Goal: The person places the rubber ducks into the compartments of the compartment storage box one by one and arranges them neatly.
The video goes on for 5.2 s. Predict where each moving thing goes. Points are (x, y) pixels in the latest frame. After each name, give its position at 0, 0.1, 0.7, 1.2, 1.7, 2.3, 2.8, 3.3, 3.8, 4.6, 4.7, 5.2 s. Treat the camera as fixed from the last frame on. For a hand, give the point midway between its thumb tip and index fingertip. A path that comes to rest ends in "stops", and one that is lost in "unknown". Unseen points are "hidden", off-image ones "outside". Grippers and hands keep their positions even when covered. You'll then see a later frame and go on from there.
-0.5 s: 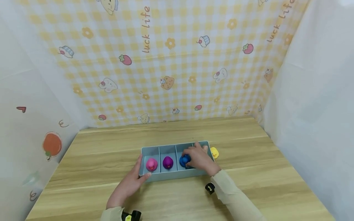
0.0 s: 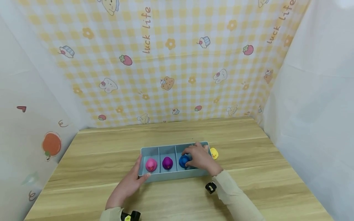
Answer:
right hand: (181, 163) (182, 162) (186, 160) (194, 155) (204, 151) (212, 150) (213, 152) (211, 154) (211, 154) (212, 153) (213, 153) (214, 151)

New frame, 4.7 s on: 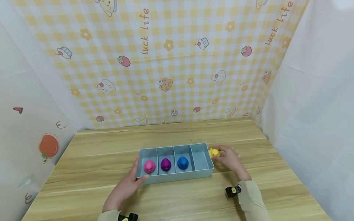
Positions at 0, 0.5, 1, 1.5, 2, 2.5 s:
yellow rubber duck: (214, 153) (215, 151) (213, 149) (208, 151) (204, 153) hidden
right hand: (211, 154) (212, 152) (211, 151) (206, 152) (202, 155) unknown

